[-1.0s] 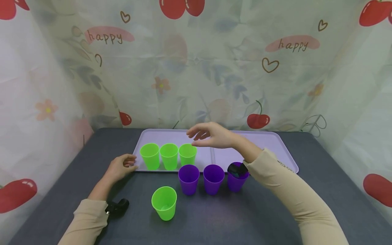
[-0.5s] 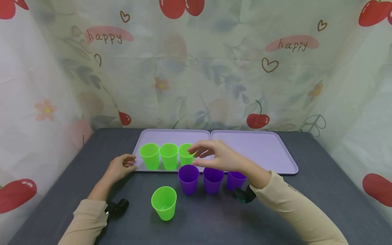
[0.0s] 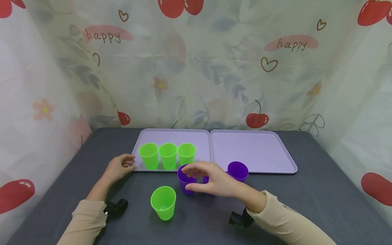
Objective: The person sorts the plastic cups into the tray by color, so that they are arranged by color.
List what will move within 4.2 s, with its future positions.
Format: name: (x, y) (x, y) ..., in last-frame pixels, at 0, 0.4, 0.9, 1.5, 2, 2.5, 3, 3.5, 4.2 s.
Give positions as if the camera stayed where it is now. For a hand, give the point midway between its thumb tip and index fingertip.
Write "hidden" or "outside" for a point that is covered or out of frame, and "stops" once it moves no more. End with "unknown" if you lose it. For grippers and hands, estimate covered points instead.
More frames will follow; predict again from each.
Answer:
green plastic cup: (164, 203) (164, 203) (164, 203) (163, 203) (168, 200) (174, 193) (185, 181) (200, 166) (212, 147)
right hand: (186, 178) (178, 189) (168, 195) (165, 194) (169, 192) (176, 186) (188, 172) (201, 159) (214, 140)

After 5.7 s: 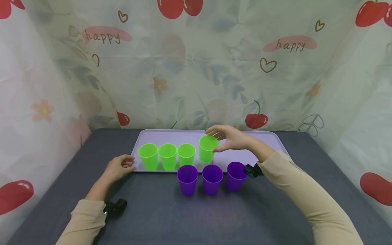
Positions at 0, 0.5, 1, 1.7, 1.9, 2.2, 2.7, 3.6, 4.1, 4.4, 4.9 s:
green plastic cup: (208, 148) (206, 154) (205, 157) stops
left hand: (138, 163) (138, 163) (138, 163) (138, 163) (138, 163) (138, 162) (138, 162) (135, 143) (177, 160) (190, 169) (191, 171)
right hand: (209, 142) (207, 148) (205, 150) (218, 141) (234, 141) (261, 147) (285, 162) (282, 165) stops

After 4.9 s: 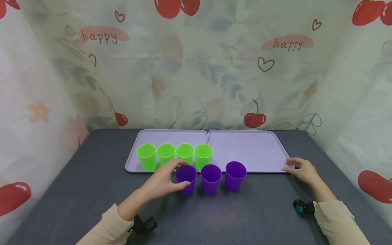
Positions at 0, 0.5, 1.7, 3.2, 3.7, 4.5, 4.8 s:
purple plastic cup: (186, 179) (185, 176) (196, 148) (224, 150) (224, 154) stops
left hand: (189, 171) (187, 167) (198, 143) (225, 145) (225, 148) (224, 148) (221, 148)

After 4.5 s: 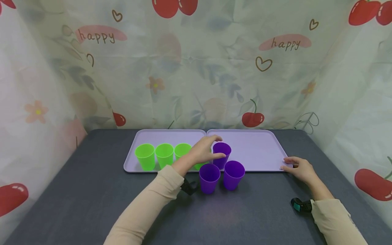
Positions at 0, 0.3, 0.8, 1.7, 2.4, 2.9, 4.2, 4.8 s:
purple plastic cup: (209, 178) (209, 178) (209, 178) (209, 178) (208, 177) (209, 174) (209, 163) (215, 155)
left hand: (223, 147) (220, 148) (212, 161) (213, 171) (212, 170) (212, 168) (213, 157) (218, 150)

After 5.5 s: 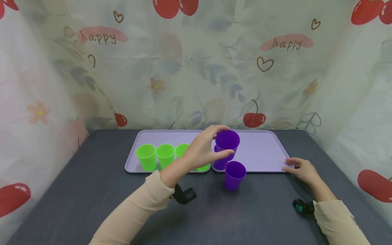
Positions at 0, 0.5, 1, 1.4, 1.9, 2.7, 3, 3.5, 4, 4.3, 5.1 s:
purple plastic cup: (227, 144) (232, 139) (241, 139) (243, 147) (242, 152) stops
left hand: (230, 140) (235, 136) (242, 137) (245, 143) (244, 148) (243, 150) (243, 149) (234, 157) (229, 169) (230, 171) (236, 169)

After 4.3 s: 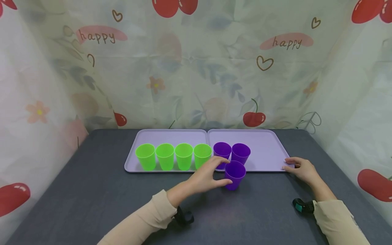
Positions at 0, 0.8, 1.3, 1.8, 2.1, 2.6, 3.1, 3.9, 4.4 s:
purple plastic cup: (235, 175) (234, 175) (234, 175) (234, 175) (234, 174) (235, 172) (239, 169) (250, 166) (259, 159)
left hand: (229, 170) (236, 169) (236, 169) (237, 168) (237, 168) (237, 166) (241, 163) (253, 162) (261, 154)

